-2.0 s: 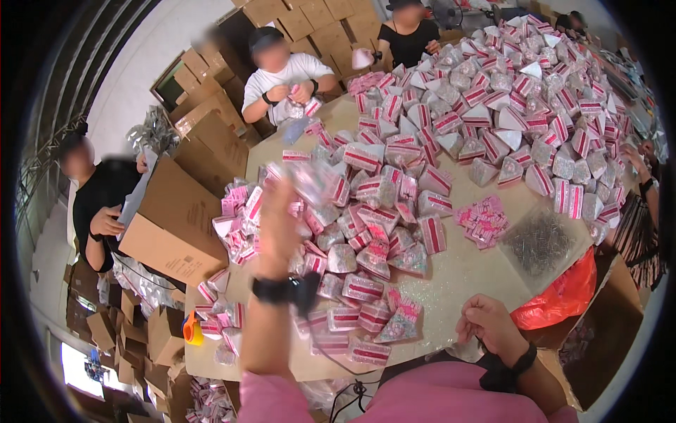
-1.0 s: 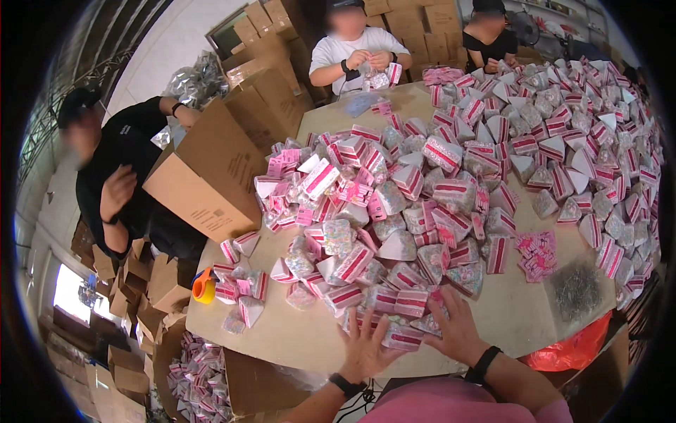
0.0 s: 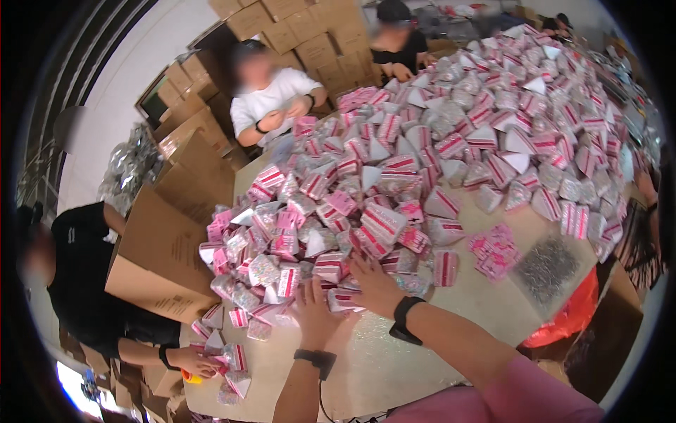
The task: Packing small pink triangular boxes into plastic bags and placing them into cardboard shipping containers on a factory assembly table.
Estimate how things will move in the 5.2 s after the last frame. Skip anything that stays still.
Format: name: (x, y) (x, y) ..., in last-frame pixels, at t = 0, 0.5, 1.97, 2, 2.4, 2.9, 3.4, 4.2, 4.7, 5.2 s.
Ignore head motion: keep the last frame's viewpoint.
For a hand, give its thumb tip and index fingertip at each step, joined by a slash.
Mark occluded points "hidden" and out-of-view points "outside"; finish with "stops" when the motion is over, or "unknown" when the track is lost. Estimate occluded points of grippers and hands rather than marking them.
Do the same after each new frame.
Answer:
pink striped cake-slice box: (344, 300) (356, 340) stops
pink striped cake-slice box: (283, 315) (319, 346) stops
pink striped cake-slice box: (331, 266) (351, 285) hidden hidden hidden hidden hidden hidden hidden hidden
pink paper tag: hidden hidden hidden hidden hidden (483, 268) (476, 283) (483, 299) (489, 306) (486, 312)
left hand: (351, 314)/(315, 278) (421, 340)/(429, 310) (490, 275)/(480, 244) (492, 274)/(482, 245) (490, 277)/(486, 249) (479, 266)/(479, 262) (475, 287)/(474, 283) (482, 299)/(483, 299) (489, 307)/(491, 306) (486, 314)/(488, 312)
right hand: (355, 297)/(350, 267) (444, 306)/(449, 271) (543, 302)/(540, 294) (551, 290)/(549, 281) (539, 284)/(538, 282) (546, 266)/(544, 266) (545, 263)/(543, 265) (541, 280)/(540, 275) (549, 268)/(547, 269) (557, 261)/(557, 258)

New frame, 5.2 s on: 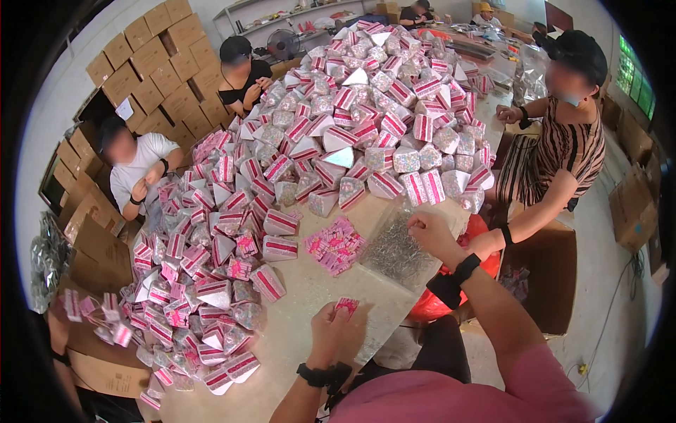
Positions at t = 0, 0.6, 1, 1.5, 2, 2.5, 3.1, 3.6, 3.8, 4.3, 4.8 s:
pink paper tag: (346, 307) (352, 309) (365, 319) (371, 326) (366, 329) (355, 325) (337, 333) (359, 331) (363, 335) (371, 344) (379, 352)
small metal chain: (410, 224) (409, 239) (390, 266) (373, 299) (374, 313) (375, 306) (361, 318) (362, 314) (357, 313) (346, 318) (358, 330)
left hand: (345, 309)/(349, 306) (351, 310)/(354, 310) (365, 320)/(368, 313) (368, 324)/(373, 324) (357, 323)/(373, 323) (348, 323)/(355, 311) (334, 318)/(330, 330) (353, 339)/(355, 325) (347, 329)/(348, 315) (352, 320)/(346, 328) (361, 347)/(364, 319)
right hand: (411, 233)/(411, 230) (414, 241)/(410, 244) (394, 273)/(391, 265) (378, 304)/(375, 295) (380, 316)/(373, 310) (384, 304)/(377, 304) (375, 317)/(368, 317) (369, 312)/(363, 315) (368, 310)/(362, 311) (359, 315)/(352, 313) (357, 334)/(358, 341)

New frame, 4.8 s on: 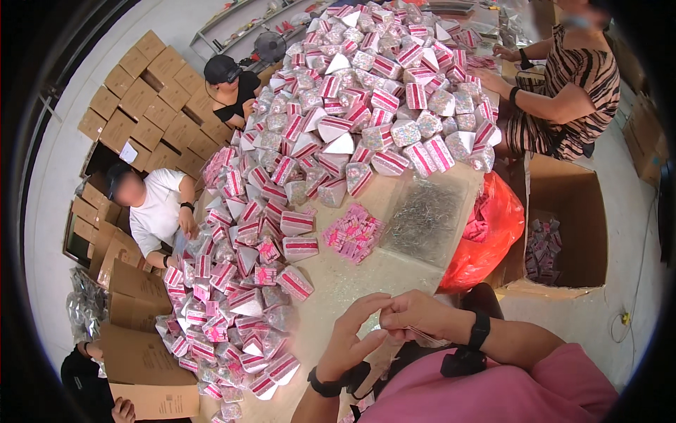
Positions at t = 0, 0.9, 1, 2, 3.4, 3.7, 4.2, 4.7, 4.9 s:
pink cake-slice box with glitter top: (332, 192) (332, 192) (332, 192) (322, 241) (351, 320) (345, 322) stops
left hand: (385, 333)/(385, 303) (375, 303)/(376, 312) (375, 302)/(375, 311) (326, 260)/(302, 235) (369, 329)/(337, 307) (371, 331)/(336, 311) (369, 334)/(329, 309) stops
right hand: (382, 320)/(384, 327) (384, 315)/(387, 310) (384, 313)/(387, 309) (396, 311)/(399, 312) (382, 324)/(379, 323) (370, 338)/(368, 334) stops

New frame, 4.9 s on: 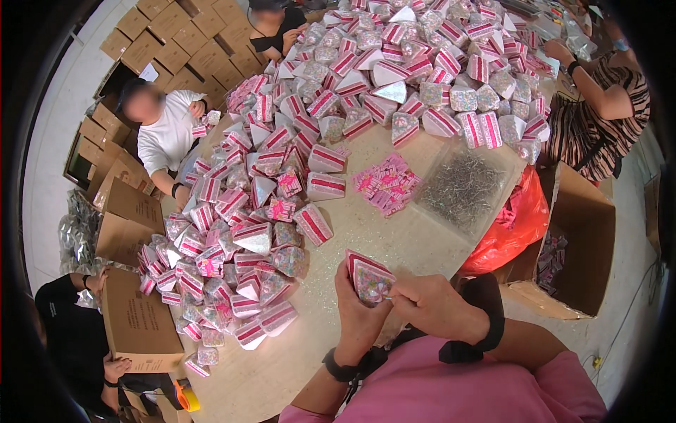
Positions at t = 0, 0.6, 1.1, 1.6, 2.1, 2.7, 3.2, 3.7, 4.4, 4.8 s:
pink paper tag: hidden hidden hidden hidden hidden hidden hidden (372, 185) (366, 221) (383, 241)
small metal chain: hidden hidden hidden hidden hidden hidden hidden hidden (436, 209) (418, 237)
left hand: (393, 294)/(349, 260) (392, 295)/(350, 259) (392, 294)/(351, 258) (394, 294)/(352, 259) (393, 296)/(359, 261) (212, 267)/(176, 254) (371, 208)/(359, 192) (377, 192)/(354, 171) (339, 214)/(369, 204) (356, 234)/(387, 222)
right hand: (397, 298)/(397, 297) (398, 299)/(400, 297) (400, 297)/(401, 296) (399, 295)/(399, 296) (394, 296)/(397, 290) (417, 257)/(417, 260) (465, 202)/(463, 196) (468, 176)/(470, 178) (445, 199)/(442, 199) (423, 223)/(422, 220)

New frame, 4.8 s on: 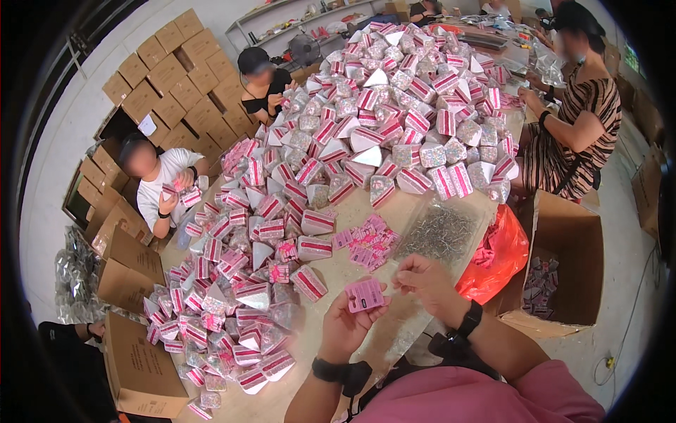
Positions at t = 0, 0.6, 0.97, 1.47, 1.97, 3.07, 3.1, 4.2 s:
pink paper tag: (364, 294) (372, 306) (374, 307) (377, 322) (390, 340) hidden hidden hidden
small metal chain: (395, 288) (375, 287) (369, 293) (367, 307) (369, 315) (375, 316) (375, 315) hidden
left hand: (341, 290)/(368, 278) (351, 305)/(371, 295) (367, 313)/(355, 294) (370, 312)/(368, 312) (369, 319)/(364, 307) (375, 318)/(375, 323) (375, 318)/(375, 323) (370, 209)/(362, 207)
right hand: (398, 276)/(398, 273) (385, 284)/(382, 282) (384, 289)/(381, 288) (378, 300)/(372, 301) (370, 323)/(369, 330) (380, 325)/(373, 305) (380, 323)/(373, 303) (401, 315)/(399, 318)

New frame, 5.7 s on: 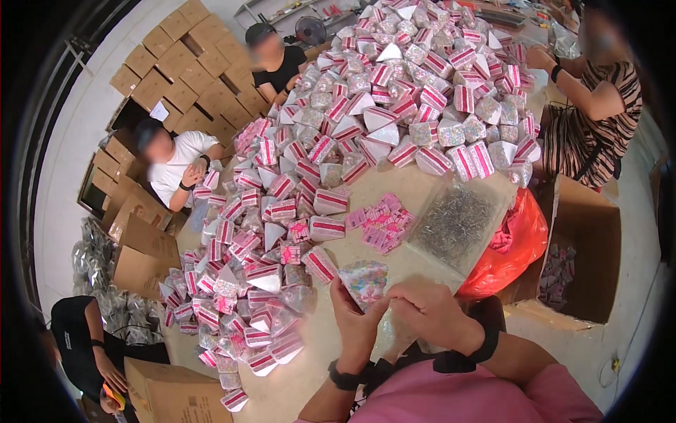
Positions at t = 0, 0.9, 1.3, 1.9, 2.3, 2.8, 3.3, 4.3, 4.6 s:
left hand: (388, 298)/(347, 269) (393, 303)/(346, 272) (377, 304)/(351, 273) (372, 304)/(364, 275) (369, 303)/(361, 278) (373, 302)/(353, 277) (379, 303)/(341, 282) stops
right hand: (397, 304)/(389, 297) (395, 308)/(391, 304) (395, 307)/(388, 303) (391, 305)/(392, 306) (389, 318)/(386, 318) (398, 297)/(397, 294) (394, 301)/(395, 296) (390, 300)/(391, 295) (390, 305)/(395, 299)

